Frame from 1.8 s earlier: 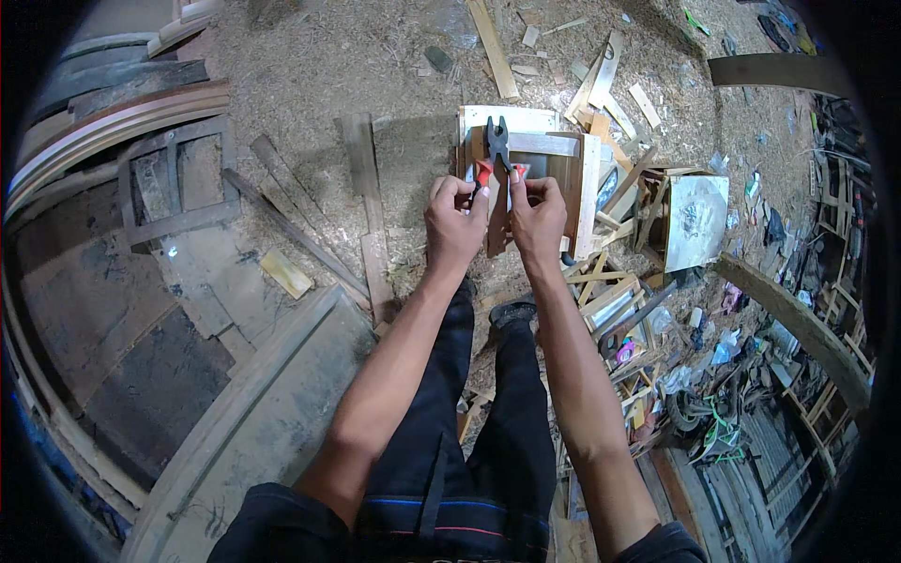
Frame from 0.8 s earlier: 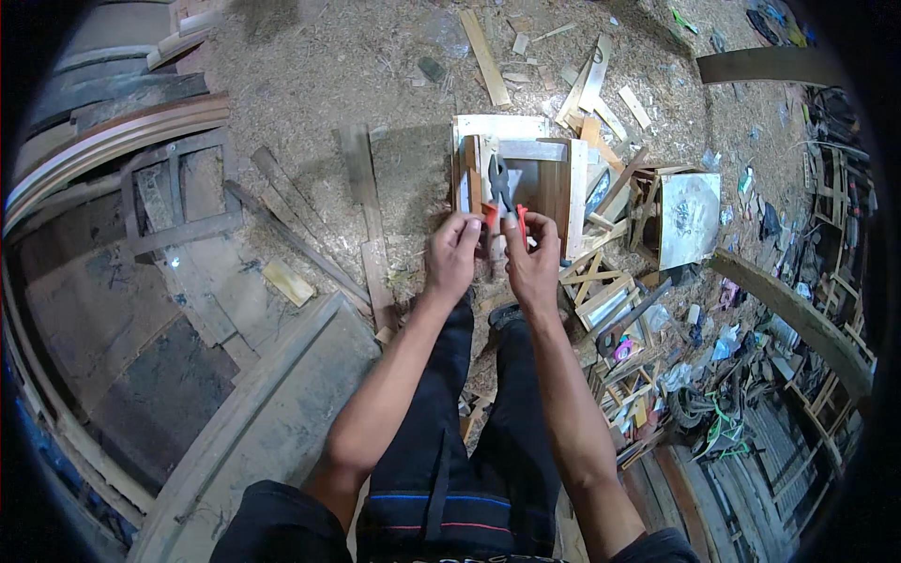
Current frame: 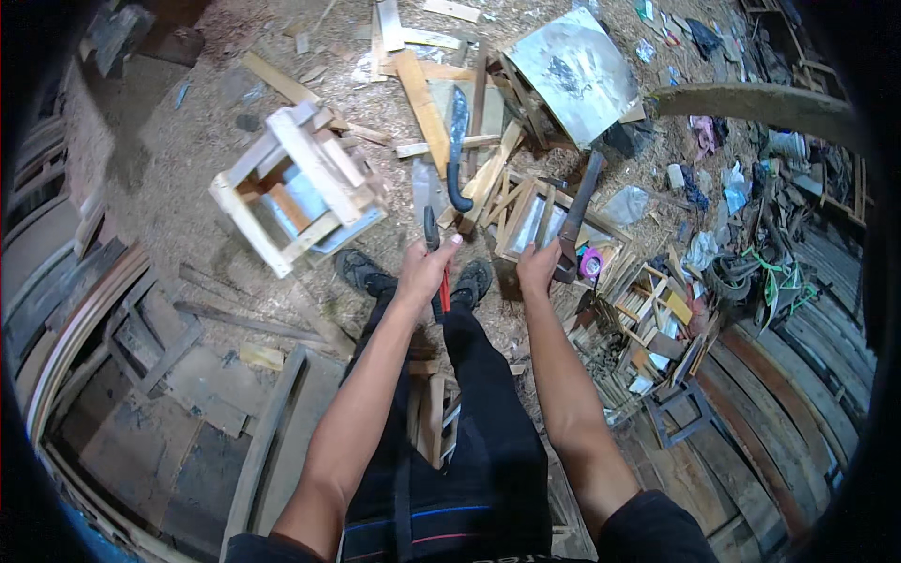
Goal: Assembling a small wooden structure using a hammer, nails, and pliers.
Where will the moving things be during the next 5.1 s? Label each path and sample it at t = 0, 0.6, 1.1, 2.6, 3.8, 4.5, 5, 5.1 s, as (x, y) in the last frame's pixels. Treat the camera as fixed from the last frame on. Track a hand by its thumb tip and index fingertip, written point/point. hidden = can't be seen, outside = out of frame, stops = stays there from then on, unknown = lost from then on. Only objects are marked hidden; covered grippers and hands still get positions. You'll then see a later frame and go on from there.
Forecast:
red-handled pliers: (435, 253) (423, 229) (215, 209) (232, 188) (231, 188) (226, 188) (228, 262) (231, 259)
wooden-handled hammer: (545, 222) (522, 201) (208, 283) (189, 257) (208, 248) (251, 230) (286, 232) (263, 235)
small wooden frame structure: (289, 190) (289, 190) (289, 190) (286, 186) (281, 185) (274, 183) (267, 188) (267, 188)
left hand: (456, 237)/(454, 251) (448, 221)/(442, 229) (225, 205)/(221, 190) (250, 198)/(247, 183) (249, 195)/(245, 180) (244, 195)/(244, 178) (211, 227)/(239, 238) (216, 224)/(242, 245)
right hand: (533, 242)/(555, 235) (514, 222)/(512, 223) (239, 301)/(263, 261) (217, 275)/(248, 248) (216, 277)/(248, 254) (268, 256)/(294, 245) (305, 247)/(332, 246) (292, 244)/(322, 238)

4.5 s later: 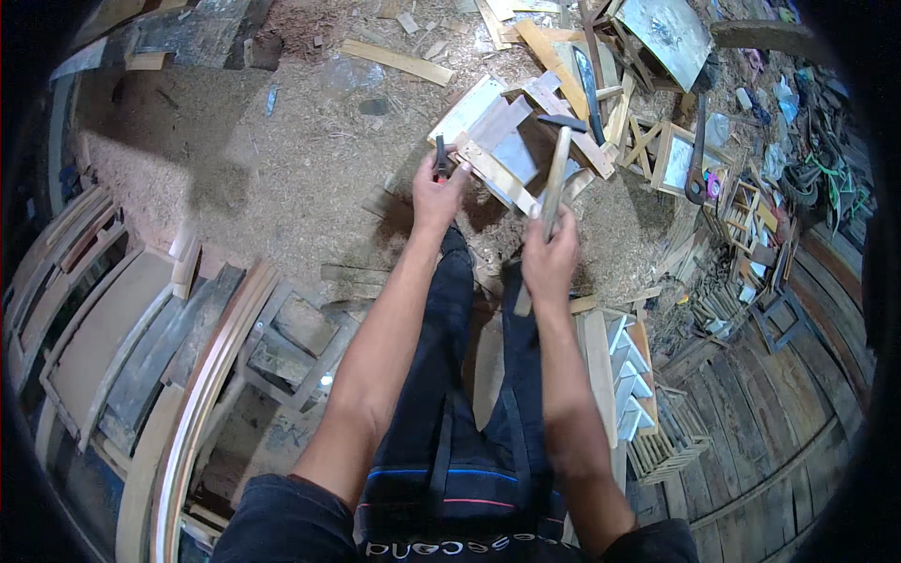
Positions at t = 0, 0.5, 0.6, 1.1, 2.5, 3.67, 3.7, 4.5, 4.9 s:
red-handled pliers: (441, 162) (473, 232) (478, 227) (475, 174) (484, 191) (493, 191) (495, 191) (560, 212) (590, 206)
wooden-handled hammer: (552, 190) (565, 185) (574, 188) stops
small wooden frame structure: (529, 148) (523, 153) (523, 153) (523, 153) (543, 155) (551, 155) (553, 155) (528, 151) (531, 152)
left hand: (469, 165)/(458, 150) (452, 200)/(473, 207) (459, 195)/(481, 212) (465, 168)/(467, 174) (485, 174)/(486, 143) (489, 179)/(489, 154) (490, 180)/(489, 155) (492, 192)/(468, 155) (522, 185)/(511, 162)
right hand: (536, 215)/(548, 202) (554, 203)/(573, 199) (555, 201)/(579, 192) (488, 192)/(490, 201) (460, 216)/(467, 213) (474, 219)/(478, 221) (474, 218)/(483, 215) (542, 227)/(535, 218) (580, 218)/(570, 209)

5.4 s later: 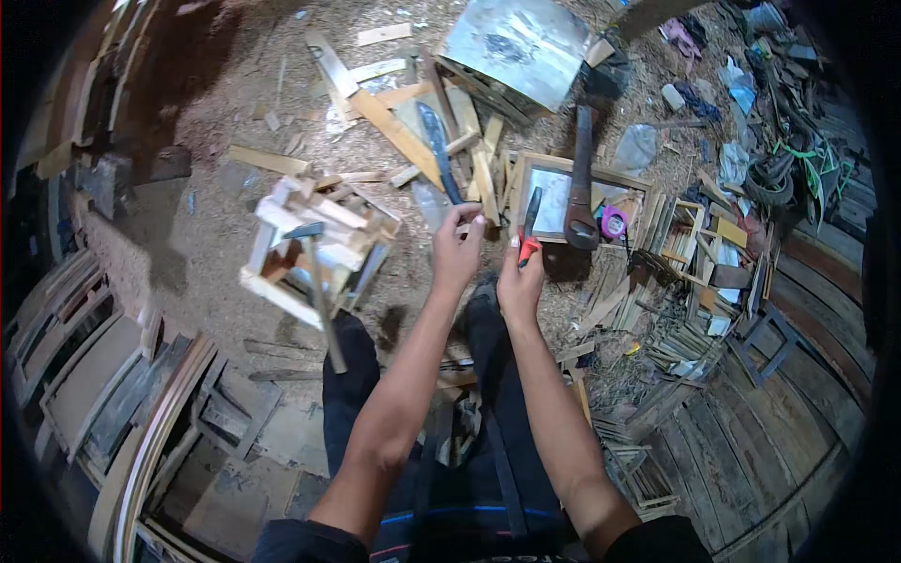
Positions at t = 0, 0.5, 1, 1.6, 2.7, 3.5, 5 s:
red-handled pliers: (528, 232) (548, 202) (546, 214) stops
wooden-handled hammer: (321, 296) (321, 296) (321, 296) (314, 323) (282, 303) (296, 309) (334, 287)
left hand: (478, 218)/(479, 210) (511, 202)/(511, 193) (335, 296)/(339, 284) (288, 234)/(291, 236) (280, 238)/(287, 242) (284, 241)/(288, 245) (328, 324)/(337, 317)
right hand: (509, 240)/(516, 236) (535, 220)/(558, 203) (363, 331)/(382, 304) (328, 371)/(339, 359) (317, 313)/(316, 306) (332, 323)/(328, 308) (347, 325)/(363, 334)

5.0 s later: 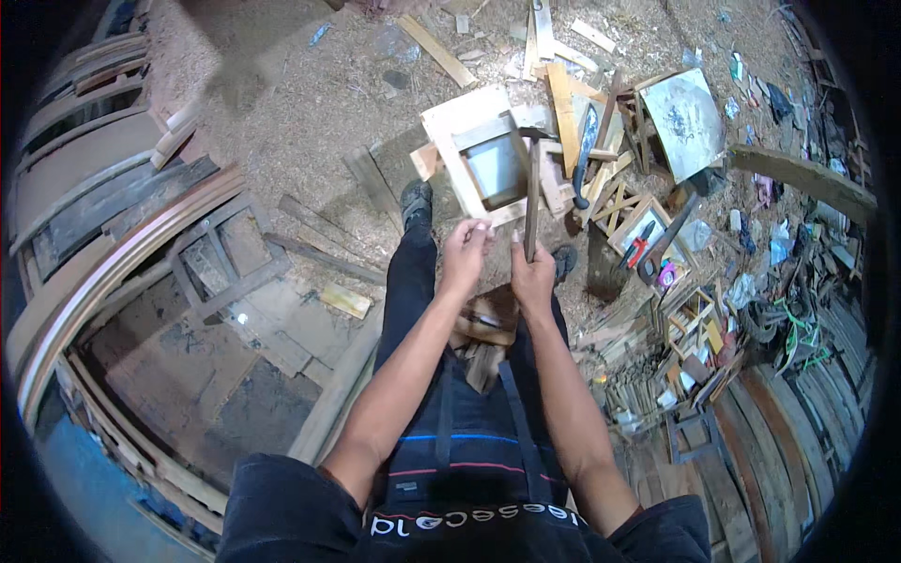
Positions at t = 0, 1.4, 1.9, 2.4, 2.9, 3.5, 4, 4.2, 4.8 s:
wooden-handled hammer: (532, 204) hidden hidden (670, 152) (694, 147) (522, 172) (511, 169) stops
small wooden frame structure: (490, 162) (490, 162) (490, 162) (490, 162) (490, 162) (490, 162) (507, 165) stops
left hand: (482, 227)/(490, 226) (665, 116)/(666, 113) (670, 118)/(672, 113) (677, 119)/(675, 121) (660, 138)/(661, 144) (440, 159)/(434, 156) (443, 145)/(437, 142) stops
right hand: (515, 238)/(514, 253) (675, 128)/(677, 129) (679, 126)/(676, 131) (681, 125)/(677, 128) (676, 156)/(666, 158) (524, 216)/(528, 218) (514, 207)/(520, 210) stops

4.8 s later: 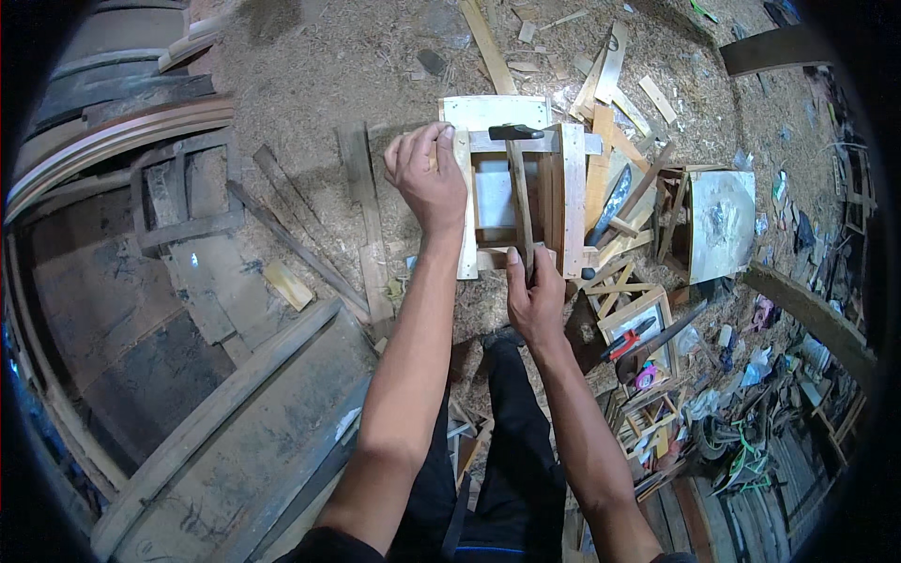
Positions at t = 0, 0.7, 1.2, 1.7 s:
wooden-handled hammer: (521, 201) (496, 177) (500, 174) (508, 171)
small wooden frame structure: (518, 200) (532, 196) stops
right hand: (512, 252)/(517, 255) (510, 246)/(516, 223) (514, 249)/(518, 223) (520, 250)/(523, 220)

